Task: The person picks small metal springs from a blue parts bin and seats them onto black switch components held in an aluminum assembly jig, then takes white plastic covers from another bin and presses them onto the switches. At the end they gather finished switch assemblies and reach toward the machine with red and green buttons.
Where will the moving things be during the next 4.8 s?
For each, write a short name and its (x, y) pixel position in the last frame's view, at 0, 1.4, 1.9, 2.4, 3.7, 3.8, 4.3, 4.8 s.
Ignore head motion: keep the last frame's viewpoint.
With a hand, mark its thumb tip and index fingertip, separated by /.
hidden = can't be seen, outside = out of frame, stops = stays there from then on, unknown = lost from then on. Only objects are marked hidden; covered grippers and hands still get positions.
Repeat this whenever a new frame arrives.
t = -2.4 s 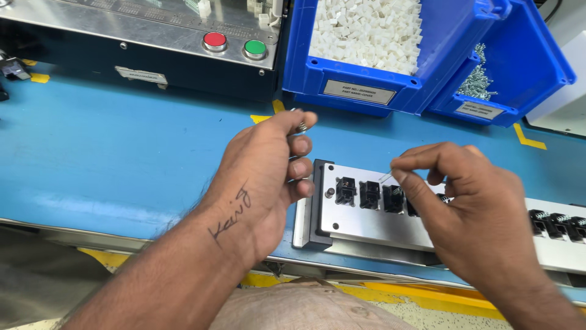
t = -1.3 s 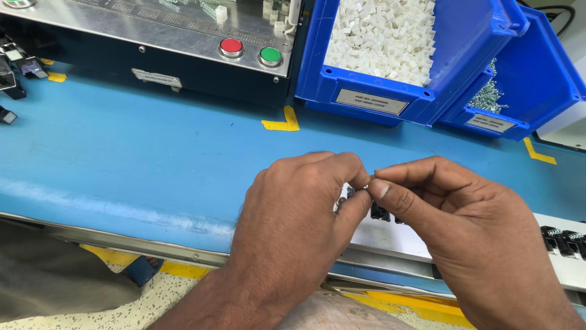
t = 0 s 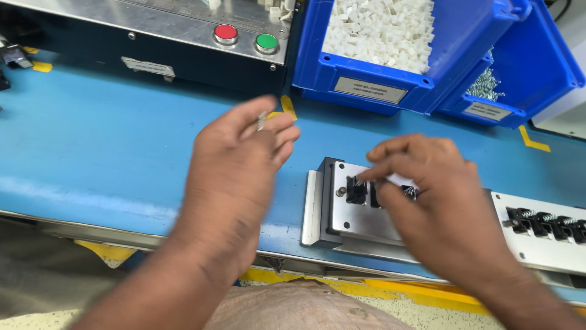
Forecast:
white plastic cover: hidden hidden hidden hidden outside outside (552, 155) (468, 212)
right hand: (379, 185)/(363, 174) outside outside (532, 281)/(510, 242) outside outside (577, 161)/(561, 150) (488, 220)/(478, 209)

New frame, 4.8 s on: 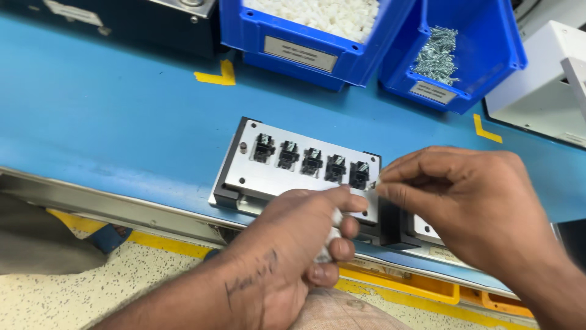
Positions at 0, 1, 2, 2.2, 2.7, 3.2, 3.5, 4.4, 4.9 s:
handful of white plastic covers: (330, 237) (326, 185) (311, 224) (306, 213) (292, 185) (319, 196) (335, 203) (258, 210) (263, 189)
white plastic cover: (378, 184) (361, 166) hidden hidden hidden hidden hidden hidden hidden
white plastic cover: hidden hidden (354, 165) (340, 158) (337, 155) hidden hidden hidden hidden
white plastic cover: hidden hidden hidden hidden hidden (339, 160) (348, 147) (317, 150) hidden
left hand: (349, 196)/(356, 212) (327, 155)/(330, 153) (322, 198)/(336, 215) (312, 185)/(327, 209) (296, 161)/(315, 165) (321, 150)/(328, 143) (331, 154)/(344, 169) (271, 164)/(288, 176) (272, 147)/(284, 158)
right hand: (394, 192)/(389, 182) (379, 170)/(362, 148) (368, 180)/(365, 170) (360, 167)/(356, 155) (369, 178)/(343, 161) (359, 169)/(372, 134) (360, 168)/(360, 152) (333, 159)/(330, 153) (334, 154)/(310, 138)

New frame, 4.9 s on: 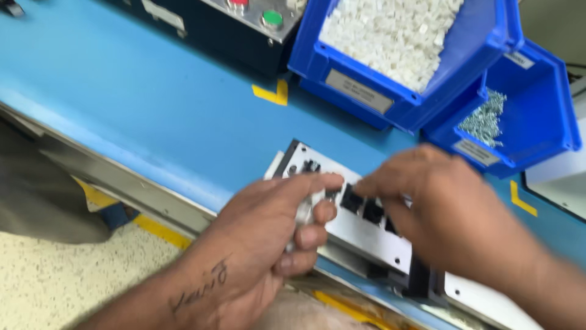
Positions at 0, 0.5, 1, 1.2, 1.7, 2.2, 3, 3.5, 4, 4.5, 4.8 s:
handful of white plastic covers: (303, 216) (341, 230) (295, 224) (285, 215) (282, 198) (314, 195) (264, 194) (316, 218) (370, 243) (456, 311) outside
white plastic cover: hidden (371, 188) (352, 176) (336, 178) hidden hidden hidden hidden (337, 181) stops
white plastic cover: hidden hidden hidden hidden hidden (328, 169) (313, 166) stops
white plastic cover: hidden hidden hidden hidden hidden hidden hidden hidden hidden (574, 293) (550, 287)
left hand: (323, 180)/(327, 190) (360, 189)/(367, 199) (302, 192)/(319, 206) (297, 181)/(306, 194) (295, 167)/(304, 173) (313, 164)/(330, 172) (262, 156)/(285, 179) (274, 135)/(292, 179) (432, 244)/(400, 279) (464, 277)/(474, 281) (491, 300)/(482, 295)
right hand: (378, 198)/(356, 176) (390, 200)/(385, 185) (365, 190)/(366, 179) (350, 185)/(348, 175) (352, 185)/(335, 166) (343, 175)/(340, 167) (330, 171)/(326, 159) (332, 178)/(307, 154) (416, 272)/(461, 203) outside/(584, 298) (569, 303)/(560, 288)

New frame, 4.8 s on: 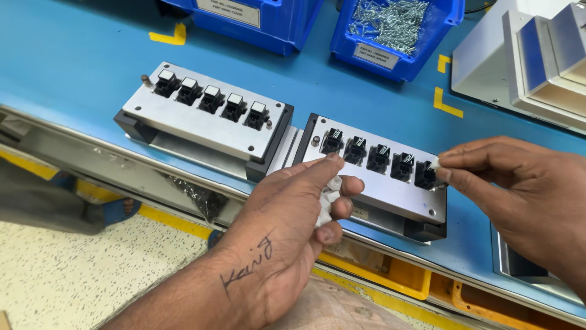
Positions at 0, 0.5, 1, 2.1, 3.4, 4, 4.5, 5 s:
handful of white plastic covers: (328, 200) (340, 202) (357, 183) (368, 171) (338, 177) (330, 197) (307, 156) (312, 161)
white plastic cover: hidden hidden hidden (438, 142) (406, 159) hidden hidden hidden
white plastic cover: hidden hidden hidden hidden (368, 154) (396, 154) (384, 150) hidden
left hand: (331, 163)/(341, 169) (343, 166)/(354, 171) (375, 153)/(387, 161) (405, 127)/(407, 161) (356, 143)/(363, 179) (352, 168)/(366, 179) (334, 129)/(341, 130) (333, 127)/(345, 139)
right hand: (451, 174)/(446, 164) (442, 173)/(442, 169) (457, 195)/(437, 171) (451, 157)/(452, 146) (422, 174)/(410, 158) (406, 166)/(406, 163) (400, 171)/(388, 156) (383, 151)/(388, 115)

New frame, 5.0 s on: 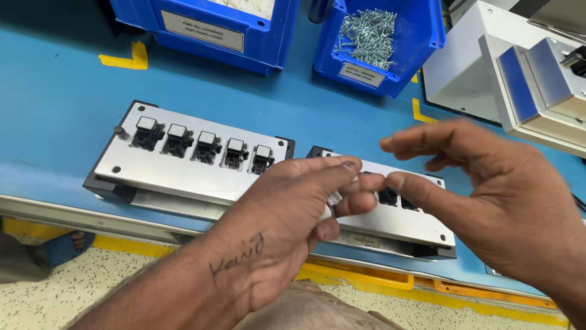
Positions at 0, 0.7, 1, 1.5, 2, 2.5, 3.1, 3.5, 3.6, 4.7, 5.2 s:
handful of white plastic covers: (331, 204) hidden hidden hidden hidden hidden (293, 165) hidden hidden (506, 224) (512, 218)
white plastic cover: hidden (379, 192) (371, 174) (370, 175) hidden hidden hidden hidden hidden (367, 175) (367, 175)
white plastic cover: hidden hidden hidden hidden hidden (357, 163) (343, 169) hidden hidden (344, 169) (344, 169)
left hand: (354, 170)/(359, 176) (366, 204)/(372, 230) (362, 193)/(355, 220) (341, 189)/(351, 209) (360, 187)/(346, 227) (355, 206)/(350, 229) (294, 126)/(310, 124) (335, 102)/(353, 121) (339, 107)/(355, 131) (516, 188)/(515, 195) (521, 180)/(514, 183)
right hand: (403, 189)/(401, 150) (395, 203)/(389, 194) (391, 186)/(386, 176) (407, 210)/(378, 184) (368, 209)/(388, 152) (372, 184)/(366, 170) (375, 198)/(351, 175) (342, 164)/(344, 125) (344, 169)/(346, 130) outside (571, 70)/(575, 44)

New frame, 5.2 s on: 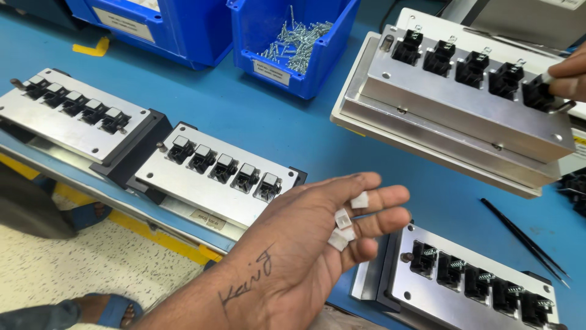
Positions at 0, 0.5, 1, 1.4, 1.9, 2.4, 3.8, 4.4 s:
handful of white plastic covers: (345, 225) (352, 208) (411, 247) (391, 251) (340, 201) (321, 174) (308, 194) (291, 142)
white plastic cover: hidden (373, 167) (468, 185) (583, 71) (540, 71) hidden hidden hidden
left hand: (351, 179)/(365, 189) (371, 167)/(372, 170) (448, 181)/(455, 200) (399, 213)/(416, 230) (351, 172)/(358, 174) (321, 154)/(345, 152) (320, 161)/(338, 174) (292, 113)/(321, 110)
right hand: (517, 83)/(523, 54) (510, 109)/(521, 69) (459, 200)/(499, 153) (555, 109)/(564, 88) (555, 79)/(544, 67) (565, 100)/(557, 93) (532, 91)/(526, 80) (468, 107)/(462, 99)

